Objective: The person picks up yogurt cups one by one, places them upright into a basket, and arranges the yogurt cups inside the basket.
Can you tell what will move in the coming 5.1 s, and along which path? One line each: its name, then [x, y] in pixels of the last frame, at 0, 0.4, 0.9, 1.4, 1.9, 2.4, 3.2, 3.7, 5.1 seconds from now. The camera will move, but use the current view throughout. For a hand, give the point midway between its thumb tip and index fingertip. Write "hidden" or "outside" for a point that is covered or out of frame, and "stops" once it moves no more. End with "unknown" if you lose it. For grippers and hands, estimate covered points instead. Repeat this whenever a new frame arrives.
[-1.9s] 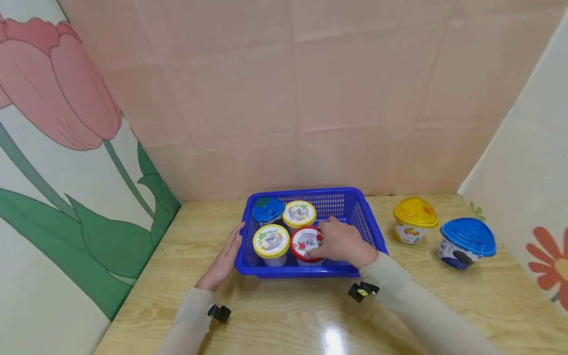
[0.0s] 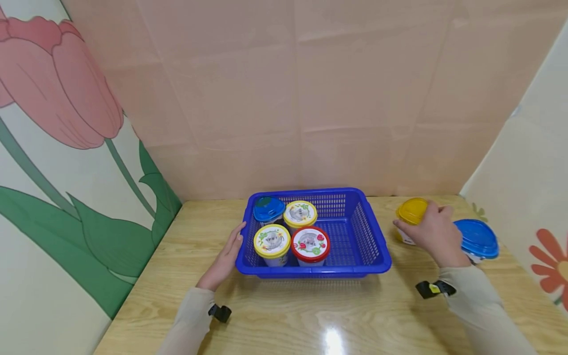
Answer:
yogurt cup with yellow triangular lid: [414, 220] [411, 220] [410, 221] [406, 222] [402, 224] [401, 223] [403, 220] [402, 216] [397, 196]
right hand: [424, 213] [431, 213] [427, 217] [423, 218] [419, 217] [418, 216] [422, 214] [421, 209] [417, 190]

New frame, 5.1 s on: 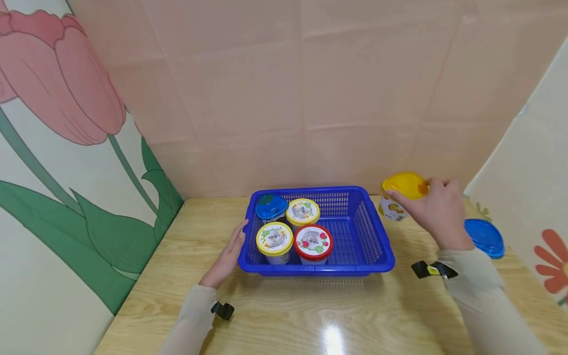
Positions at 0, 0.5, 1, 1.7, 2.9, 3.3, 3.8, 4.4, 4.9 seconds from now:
yogurt cup with yellow triangular lid: [401, 195] [391, 190] [378, 188] [357, 195] [344, 204] [340, 208] stops
right hand: [421, 189] [410, 183] [398, 181] [375, 185] [356, 198] [353, 203] [352, 209] stops

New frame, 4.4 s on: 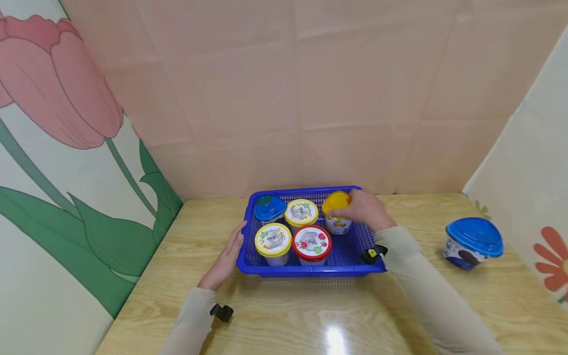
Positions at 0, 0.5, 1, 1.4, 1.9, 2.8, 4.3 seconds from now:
right hand: [350, 210] [352, 211] [358, 199] [367, 197] [384, 202] [433, 211] [487, 245]

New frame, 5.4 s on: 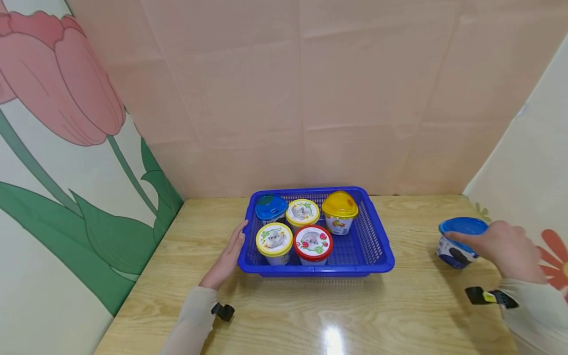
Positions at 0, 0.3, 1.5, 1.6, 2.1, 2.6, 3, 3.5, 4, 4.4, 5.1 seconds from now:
blue-lidded cookie yogurt cup: [461, 242] [461, 241] [450, 233] [449, 231] [442, 225] [434, 219] [425, 211] [414, 207] [397, 207] [382, 210] [372, 215]
right hand: [483, 241] [481, 242] [474, 235] [473, 233] [462, 228] [456, 216] [448, 208] [432, 203] [411, 205] [398, 208] [388, 213]

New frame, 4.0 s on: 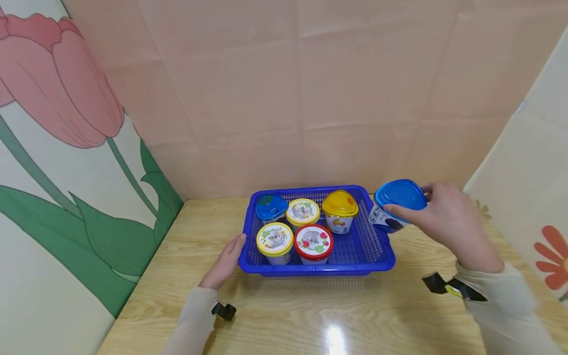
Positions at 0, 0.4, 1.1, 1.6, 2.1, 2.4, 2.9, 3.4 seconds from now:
blue-lidded cookie yogurt cup: [397, 205] [382, 208] [372, 214] [365, 222] [359, 229] [357, 233] [354, 240] [354, 240]
right hand: [412, 203] [398, 206] [388, 211] [381, 217] [374, 222] [371, 226] [368, 232] [368, 233]

